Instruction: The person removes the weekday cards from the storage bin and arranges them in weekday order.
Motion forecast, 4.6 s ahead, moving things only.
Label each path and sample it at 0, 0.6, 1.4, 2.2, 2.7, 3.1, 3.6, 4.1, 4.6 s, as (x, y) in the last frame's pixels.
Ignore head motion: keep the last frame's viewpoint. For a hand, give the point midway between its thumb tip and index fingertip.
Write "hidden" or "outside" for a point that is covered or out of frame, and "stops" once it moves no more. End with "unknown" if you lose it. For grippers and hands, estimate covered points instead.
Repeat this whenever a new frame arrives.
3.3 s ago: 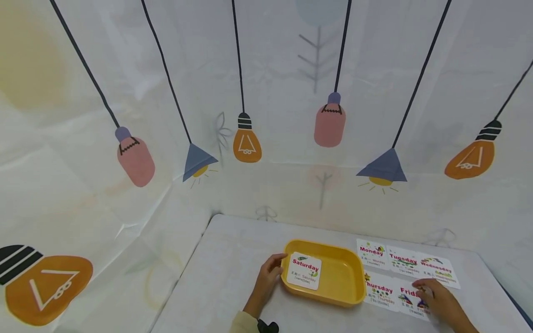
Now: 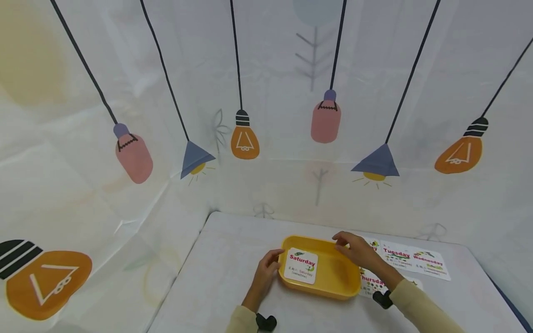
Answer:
right hand: (337, 247) (319, 247) (310, 252) (305, 260) (305, 264) (303, 270) stops

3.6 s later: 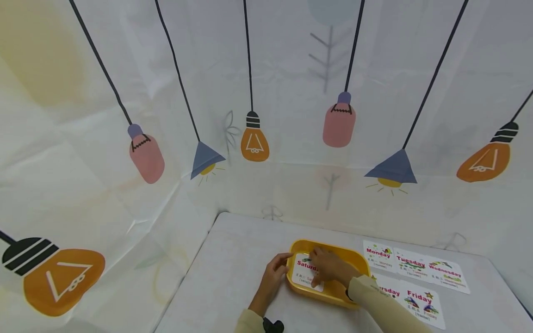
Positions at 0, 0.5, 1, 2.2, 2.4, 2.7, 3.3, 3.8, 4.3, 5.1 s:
Saturday card: (308, 272) (308, 272) (308, 273) (310, 268) (313, 267) (318, 267) (341, 266) (367, 264) (396, 270) (443, 290)
right hand: (313, 277) (315, 274) (314, 275) (313, 261) (315, 260) (321, 260) (344, 258) (374, 257) (406, 264) (455, 285)

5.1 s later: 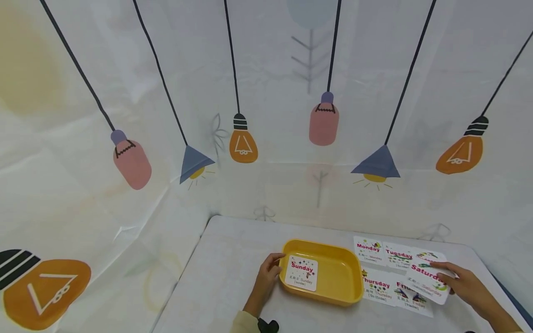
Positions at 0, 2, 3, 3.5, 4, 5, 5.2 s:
Saturday card: (429, 279) hidden hidden hidden (447, 302) stops

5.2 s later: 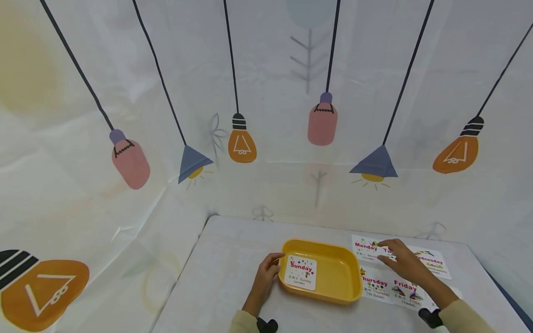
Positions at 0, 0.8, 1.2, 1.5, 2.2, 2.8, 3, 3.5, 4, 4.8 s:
right hand: (382, 257) (331, 250) (318, 251) (316, 251) (305, 258) (303, 268) (303, 272) (303, 274) (303, 273) (304, 269)

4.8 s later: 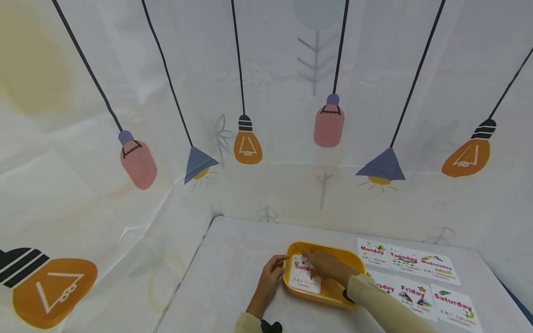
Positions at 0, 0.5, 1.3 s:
Sunday card: (306, 274) (308, 269) (332, 263)
right hand: (309, 271) (309, 262) (337, 257)

